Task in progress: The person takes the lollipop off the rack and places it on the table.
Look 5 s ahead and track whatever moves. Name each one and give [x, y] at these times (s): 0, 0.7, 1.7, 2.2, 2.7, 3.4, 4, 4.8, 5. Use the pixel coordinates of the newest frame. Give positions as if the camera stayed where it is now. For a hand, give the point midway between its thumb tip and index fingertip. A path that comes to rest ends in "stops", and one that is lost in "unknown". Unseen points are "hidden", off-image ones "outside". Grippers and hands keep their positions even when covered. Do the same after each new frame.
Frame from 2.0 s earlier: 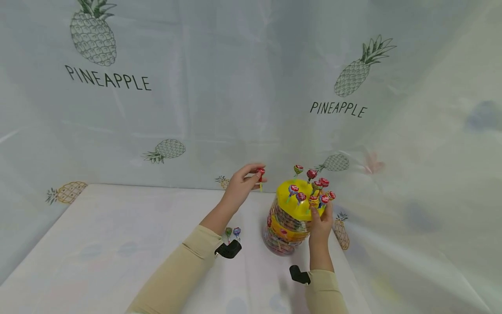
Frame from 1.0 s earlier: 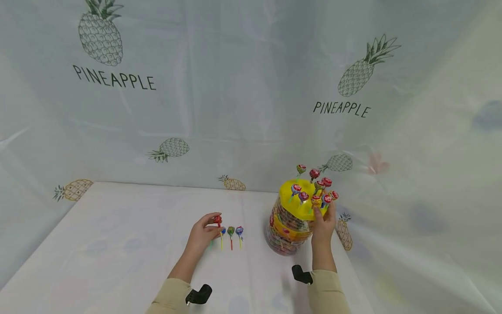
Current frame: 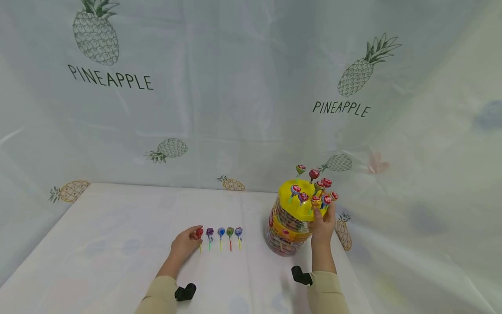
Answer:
left hand: [199, 236] [201, 236] [209, 234] [210, 234] [209, 233] [217, 212] [271, 194] [302, 175] [304, 174]

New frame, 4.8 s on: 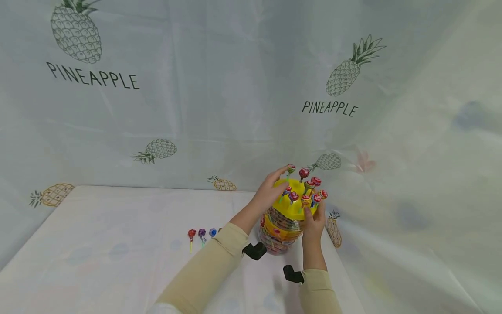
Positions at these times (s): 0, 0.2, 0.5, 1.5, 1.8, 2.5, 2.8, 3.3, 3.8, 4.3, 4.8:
green lollipop with green stick: [291, 170] [291, 170] [292, 170] [280, 163] [257, 173] [203, 205] [187, 224] [176, 236] [178, 236] stops
left hand: [292, 174] [294, 173] [295, 173] [288, 170] [261, 178] [205, 209] [187, 226] [175, 240] [179, 240] stops

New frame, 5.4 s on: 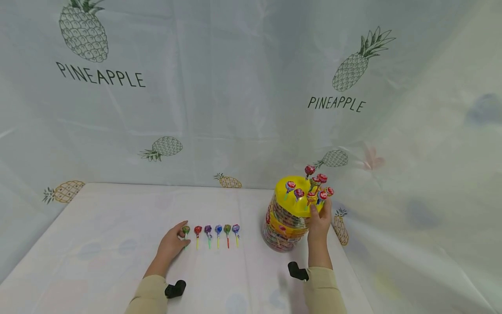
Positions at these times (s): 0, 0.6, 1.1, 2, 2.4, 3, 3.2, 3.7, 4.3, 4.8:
blue and pink lollipop: [290, 187] [290, 187] [290, 187] [290, 187] [292, 186] [269, 187] [255, 197] [223, 215] [185, 225] [172, 228]
left hand: [186, 235] [186, 226] [244, 208] [297, 195] [299, 194] [273, 193] [258, 202] [227, 219] [185, 229] [172, 231]

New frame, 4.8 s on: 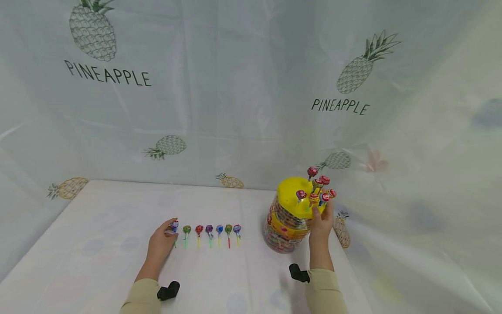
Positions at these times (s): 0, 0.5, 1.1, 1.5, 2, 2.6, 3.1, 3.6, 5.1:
left hand: [174, 230] [176, 234] [176, 234] [176, 233] [173, 234] [190, 220] [232, 218] [270, 204] [310, 205]

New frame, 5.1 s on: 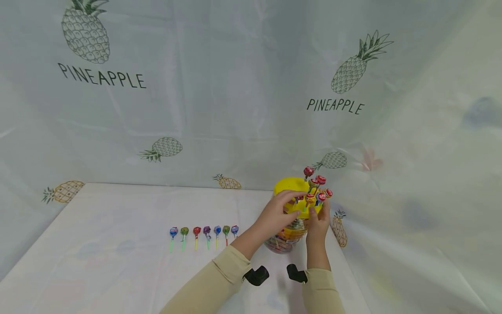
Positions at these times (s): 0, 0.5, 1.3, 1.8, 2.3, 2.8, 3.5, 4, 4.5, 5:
purple lollipop with yellow stick: [298, 197] [299, 197] [271, 207] [254, 227] [238, 239] [231, 250] [235, 253] stops
left hand: [307, 205] [306, 199] [277, 207] [258, 229] [241, 241] [234, 255] [239, 258] stops

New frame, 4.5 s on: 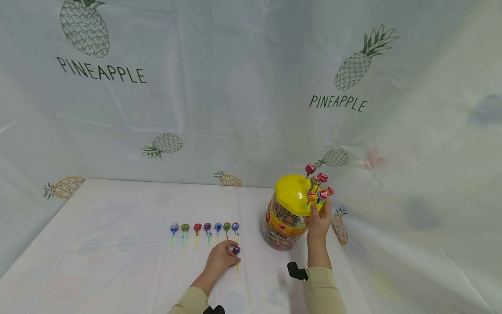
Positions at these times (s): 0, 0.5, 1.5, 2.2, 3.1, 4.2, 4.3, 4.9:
dark red lollipop: [310, 170] [310, 170] [310, 170] [310, 170] [307, 174] [288, 174] [282, 178] [259, 201]
left hand: [239, 257] [238, 256] [246, 223] [285, 196] [314, 176] [296, 178] [290, 181] [264, 203]
right hand: [321, 198] [322, 198] [318, 201] [314, 198] stops

